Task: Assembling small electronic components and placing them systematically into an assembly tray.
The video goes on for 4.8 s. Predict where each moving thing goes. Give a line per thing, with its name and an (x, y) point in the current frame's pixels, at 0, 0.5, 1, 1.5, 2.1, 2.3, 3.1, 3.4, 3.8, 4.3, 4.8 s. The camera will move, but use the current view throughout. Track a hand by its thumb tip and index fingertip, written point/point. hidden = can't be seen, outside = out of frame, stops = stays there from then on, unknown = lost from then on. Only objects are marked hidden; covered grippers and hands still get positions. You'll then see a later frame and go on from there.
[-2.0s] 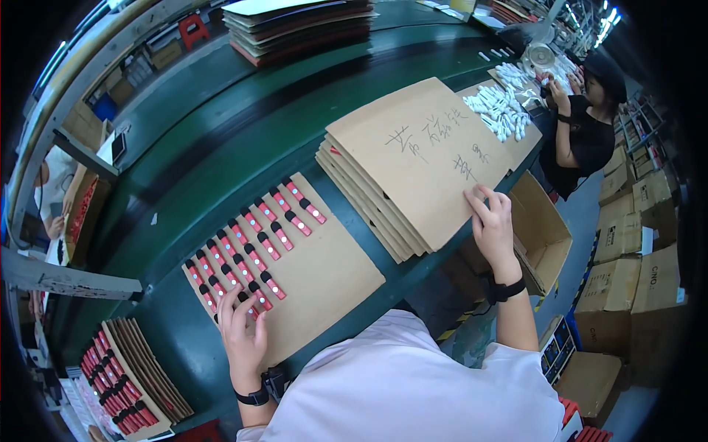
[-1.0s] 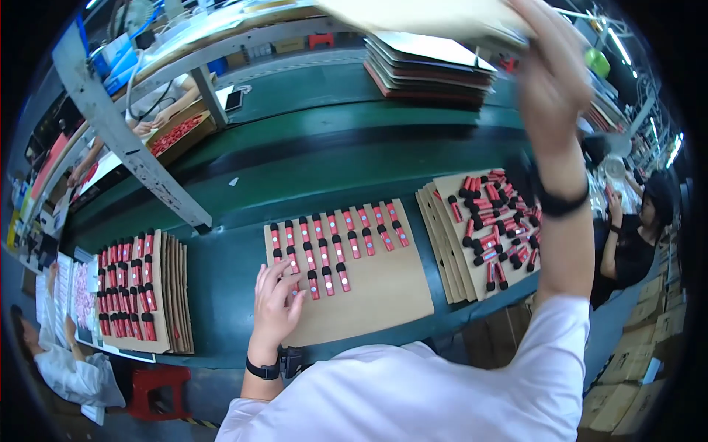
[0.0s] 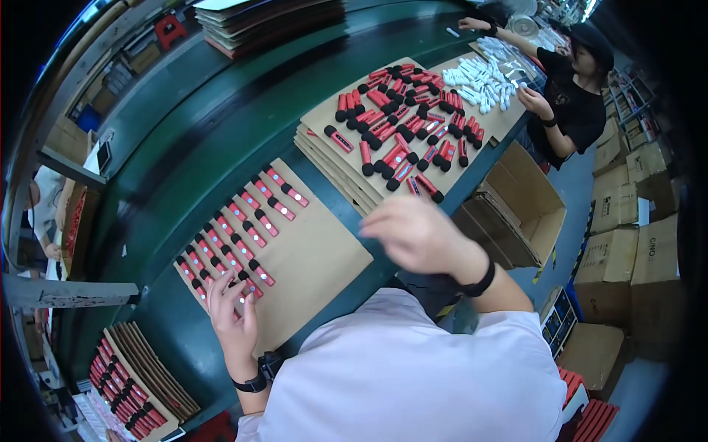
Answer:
red mini microphone with black foam tip: (415, 189) (417, 194) (333, 220) (262, 264) (276, 282) (275, 287) (278, 296) (280, 295) (277, 269) (282, 259) (272, 259)
red mini microphone with black foam tip: (429, 188) (425, 187) (344, 220) (262, 248) (299, 259) (305, 265) (307, 274) (307, 273) (298, 269) (297, 272) (276, 270)
left hand: (246, 297)/(243, 285) (271, 285)/(269, 274) (274, 291)/(269, 277) (285, 287)/(257, 276) (270, 298)/(265, 284) (273, 298)/(260, 284) (286, 304)/(268, 291) (286, 303)/(268, 289) (278, 292)/(261, 278) (280, 290)/(268, 274) (298, 293)/(280, 277)
right hand: (389, 238)/(374, 236) (416, 195)/(425, 176) (338, 205)/(324, 200) (261, 249)/(257, 243) (295, 282)/(280, 262) (298, 287)/(288, 271) (298, 296)/(286, 280) (299, 295)/(283, 277) (296, 272)/(280, 262) (302, 270)/(292, 265) (279, 252)/(267, 257)

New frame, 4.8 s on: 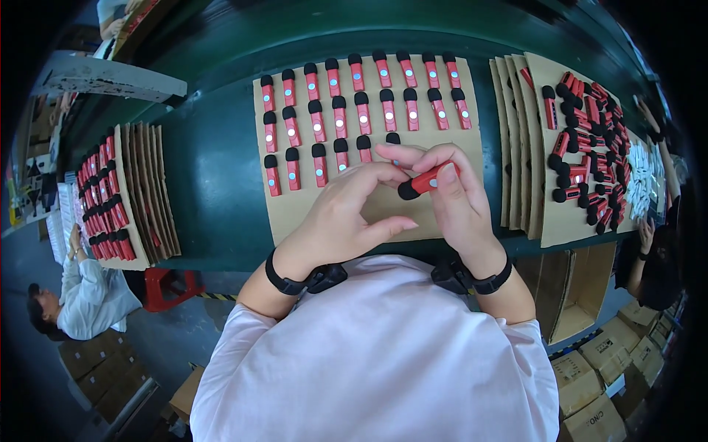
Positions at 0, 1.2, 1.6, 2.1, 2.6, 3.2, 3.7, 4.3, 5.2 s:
red mini microphone with black foam tip: (421, 183) (399, 201) (413, 177) (421, 154) stops
red mini microphone with black foam tip: hidden hidden hidden hidden hidden hidden (472, 205) (410, 200) (412, 212)
red mini microphone with black foam tip: hidden hidden hidden hidden hidden hidden (491, 203) (473, 185) (472, 215)
red mini microphone with black foam tip: hidden hidden hidden hidden hidden hidden (510, 200) (479, 196) (472, 232)
left hand: (405, 217)/(400, 186) (399, 215)/(398, 189) (395, 196)/(394, 169) (395, 180)/(403, 160) (390, 180)/(397, 163) unknown
right hand: (442, 167)/(408, 155) (415, 217)/(420, 182) (426, 192)/(423, 173) (428, 184)/(424, 172) (529, 202)/(533, 176) (573, 191)/(570, 160) (479, 222)/(491, 185) (450, 206)/(448, 188) (427, 233)/(432, 203)

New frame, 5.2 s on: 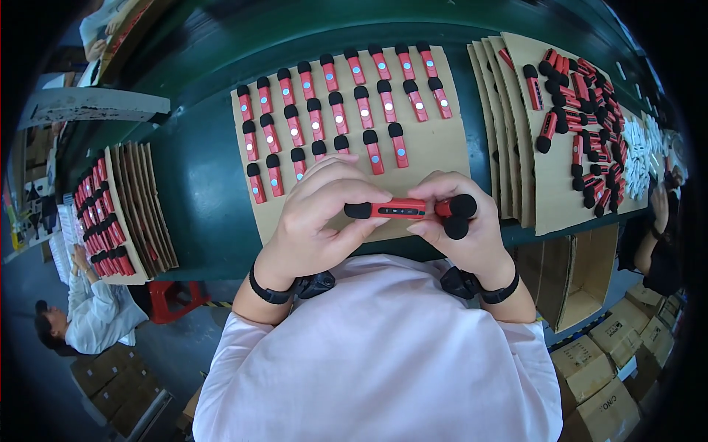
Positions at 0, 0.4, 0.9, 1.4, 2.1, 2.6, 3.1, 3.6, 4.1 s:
red mini microphone with black foam tip: (386, 210) (394, 202) (420, 153) (424, 140) stops
red mini microphone with black foam tip: (455, 207) (455, 213) (442, 166) (440, 159) (389, 196) (388, 204) (388, 209) (394, 207) (453, 137)
red mini microphone with black foam tip: (456, 225) (447, 230) (437, 176) (433, 172) (457, 195) (463, 215) (463, 226) (439, 223) (466, 155)
left hand: (382, 222)/(380, 197) (380, 208)/(378, 179) (371, 174)/(368, 155) (385, 184)/(378, 164) (371, 201)/(362, 180) (383, 219)/(379, 187) (385, 226)/(380, 195) (383, 221)/(391, 191) (361, 190)/(361, 164)
right hand: (409, 229)/(411, 198) (413, 221)/(419, 197) (427, 175)/(436, 163) (428, 169)/(441, 151) (416, 216)/(412, 189) (413, 220)/(418, 195) (411, 226)/(418, 198) (405, 219)/(408, 194) (455, 152)/(467, 147)

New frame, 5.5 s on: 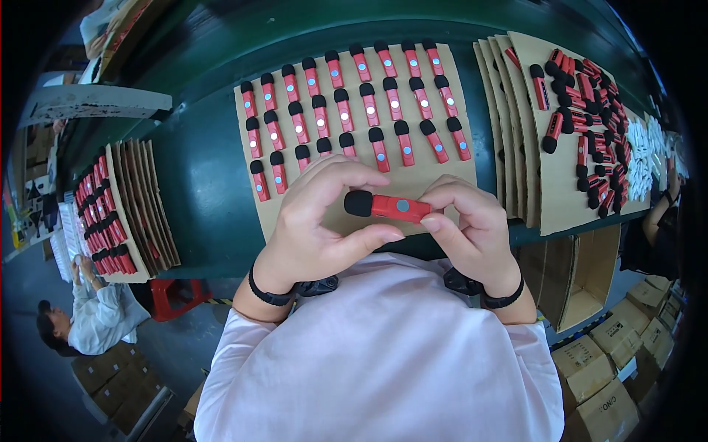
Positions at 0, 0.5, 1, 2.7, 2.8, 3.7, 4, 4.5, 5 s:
red mini microphone with black foam tip: (387, 206) (392, 204) (388, 207) (272, 223) stops
red mini microphone with black foam tip: hidden hidden hidden hidden hidden (494, 175) (387, 227) (367, 250) (359, 266)
left hand: (389, 222)/(378, 184) (378, 201)/(385, 190) (383, 224)/(384, 192) (269, 214)/(263, 201) (266, 215)/(260, 202) (276, 211)/(260, 195) (372, 239)/(364, 191) (373, 253)/(366, 225) (373, 261)/(366, 238)
right hand: (421, 219)/(420, 210) (421, 222)/(421, 208) (417, 229)/(424, 198) (422, 208)/(419, 190) (430, 206)/(428, 189) (507, 181)/(504, 160) (412, 227)/(405, 205) (391, 250)/(393, 226) (388, 256)/(389, 236)

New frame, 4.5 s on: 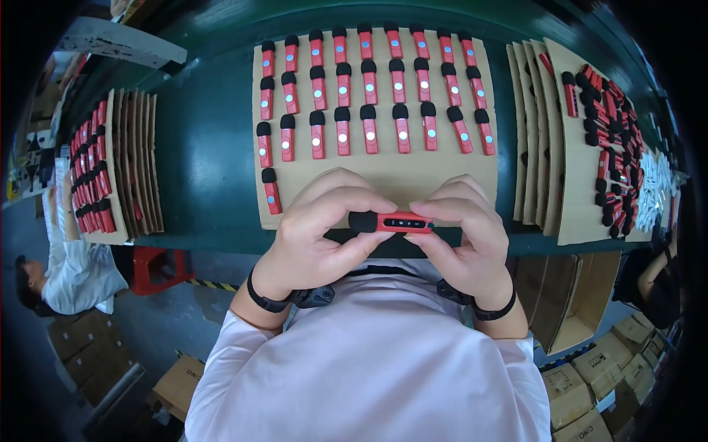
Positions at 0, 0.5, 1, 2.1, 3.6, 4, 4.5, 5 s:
red mini microphone with black foam tip: (391, 222) (383, 234) (310, 207) (293, 183) stops
red mini microphone with black foam tip: hidden hidden hidden hidden (369, 234) (364, 231) (317, 216) (325, 229)
left hand: (386, 237)/(384, 202) (385, 246)/(382, 216) (293, 222)/(280, 201) (259, 204)/(248, 192) (364, 246)/(359, 219) (356, 239)/(349, 216) (318, 230)/(306, 202) (331, 241)/(326, 214)
right hand: (406, 236)/(415, 207) (401, 243)/(409, 218) (328, 223)/(320, 207) (518, 143)/(522, 117) (384, 246)/(389, 216) (372, 240)/(368, 214) (336, 224)/(329, 199) (353, 244)/(352, 212)

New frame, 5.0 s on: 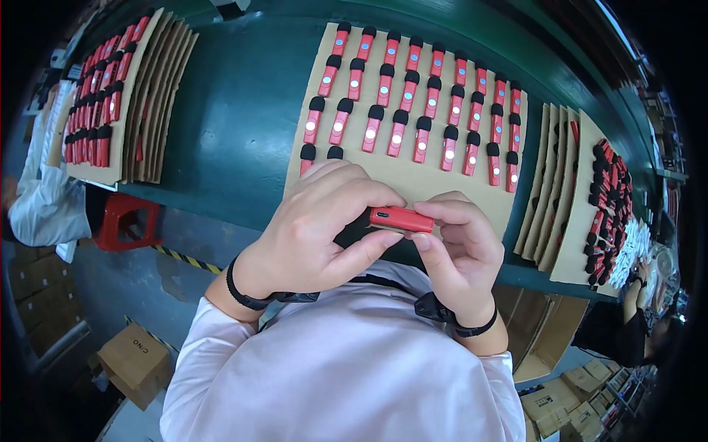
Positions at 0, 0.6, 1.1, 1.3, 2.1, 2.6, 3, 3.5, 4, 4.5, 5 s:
red mini microphone with black foam tip: (393, 219) (396, 208) (361, 184) (356, 187) (379, 175) stops
bunch of red mini microphones: hidden hidden hidden hidden (604, 195) (598, 189) (597, 189) (607, 193) (638, 191) (628, 185) (497, 177)
red mini microphone with black foam tip: hidden hidden hidden hidden hidden hidden hidden (590, 177) (510, 136) stops
left hand: (386, 232)/(392, 204) (406, 232)/(402, 193) (331, 202)/(335, 158) (331, 203)/(340, 159) (323, 196)/(331, 164) (334, 206)/(343, 179) (344, 212)/(354, 187) (347, 215)/(355, 190) (359, 215)/(369, 192) (424, 233)/(442, 211) (460, 224)/(478, 199)
right hand: (406, 240)/(417, 209) (420, 227)/(428, 193) (370, 214)/(365, 196) (362, 216)/(355, 199) (592, 208)/(601, 185) (603, 207)/(606, 178) (602, 209)/(605, 182) (602, 202)/(608, 186) (618, 181)/(620, 176) (625, 170)/(617, 170) (496, 176)/(498, 161)

